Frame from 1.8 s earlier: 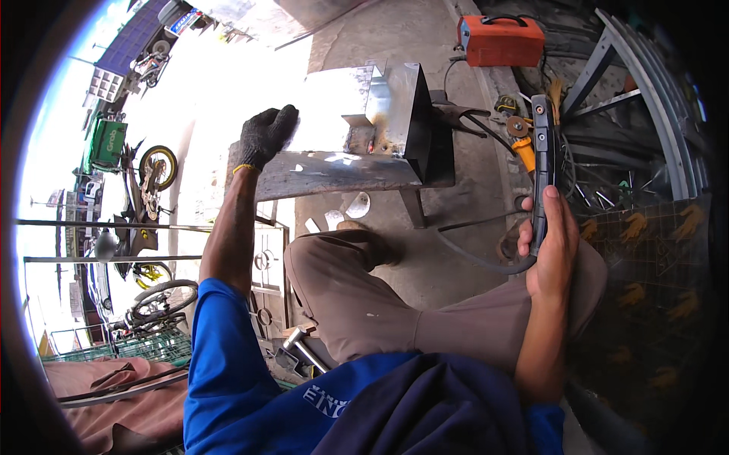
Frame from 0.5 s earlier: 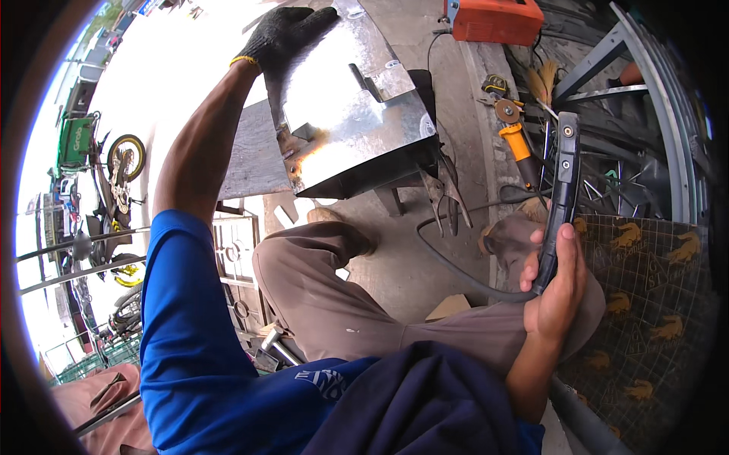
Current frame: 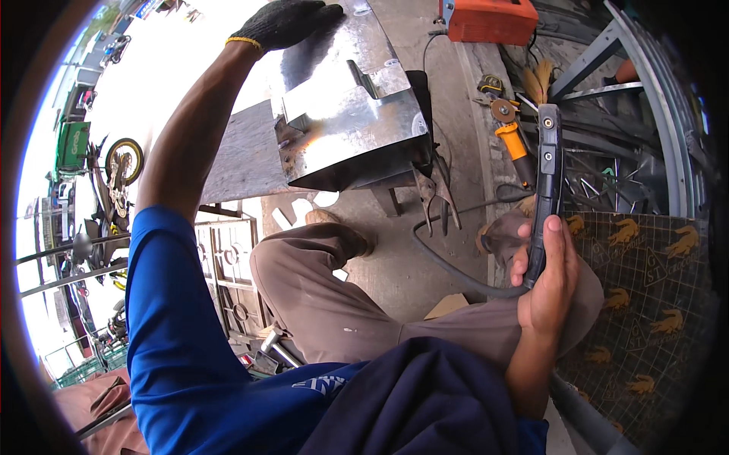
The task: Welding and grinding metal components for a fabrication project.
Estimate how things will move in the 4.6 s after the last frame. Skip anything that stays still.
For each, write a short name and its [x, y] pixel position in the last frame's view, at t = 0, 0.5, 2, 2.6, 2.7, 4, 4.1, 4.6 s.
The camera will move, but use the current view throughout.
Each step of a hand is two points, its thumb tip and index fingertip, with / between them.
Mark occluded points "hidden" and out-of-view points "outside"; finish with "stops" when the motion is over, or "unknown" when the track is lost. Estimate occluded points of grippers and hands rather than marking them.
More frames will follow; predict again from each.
left hand: [336, 14]/[319, 21] [343, 69]/[343, 36] [345, 83]/[358, 69] [353, 86]/[384, 82] [352, 86]/[383, 83] [363, 103]/[389, 93] [363, 98]/[390, 83] [356, 95]/[373, 77]
right hand: [559, 217]/[534, 215] [558, 217]/[533, 217] [550, 219]/[525, 214] [549, 221]/[519, 219] [548, 222]/[518, 219] [557, 219]/[530, 214] [559, 219]/[533, 214] [555, 221]/[527, 217]

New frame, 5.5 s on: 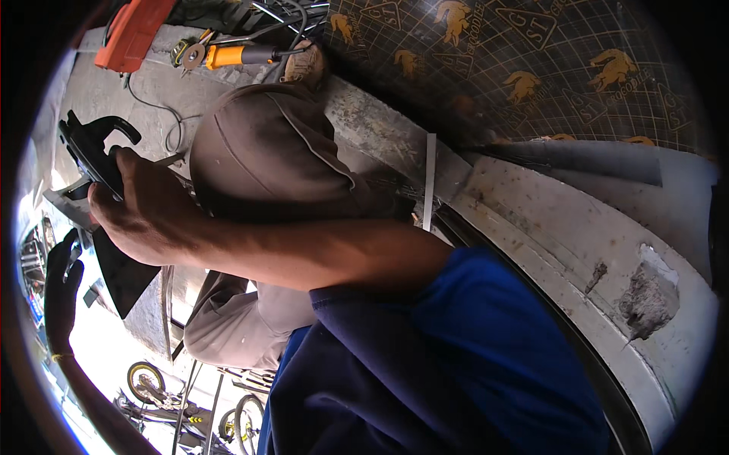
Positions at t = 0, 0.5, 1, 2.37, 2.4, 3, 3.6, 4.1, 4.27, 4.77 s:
black welding electrode holder: [97, 162] [62, 183] [85, 216] [173, 243] [170, 245] [101, 192] [125, 53] [127, 123] [122, 124] [118, 125]
T-shaped steel hammer: [302, 366] [302, 366] [302, 366] [302, 366] [302, 366] [302, 366] [311, 369] [323, 358] [309, 359] [254, 419]
left hand: [74, 266]/[68, 238] [78, 267]/[76, 243] [130, 245]/[122, 222] [233, 279]/[223, 242] [231, 280]/[221, 245] [199, 216]/[200, 188] [284, 365]/[274, 367] [299, 353]/[291, 353] [295, 356]/[285, 355] [240, 414]/[224, 405]
right hand: [106, 194]/[123, 188] [82, 223]/[87, 188] [120, 236]/[120, 228] [351, 41]/[350, 17] [347, 38]/[345, 13] [154, 116]/[189, 93] [132, 60]/[141, 74] [136, 147]/[155, 135] [134, 154]/[151, 144] [132, 164]/[151, 157]

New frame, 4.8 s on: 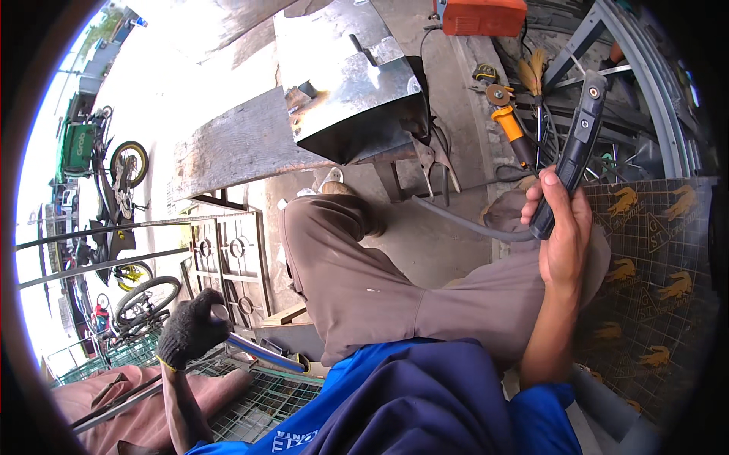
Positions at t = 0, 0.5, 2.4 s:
black welding electrode holder: [573, 154] [548, 142] [557, 147]
T-shaped steel hammer: [248, 346] [203, 8] outside
right hand: [553, 175]/[543, 178] [537, 167]/[527, 168] [534, 173]/[525, 177]

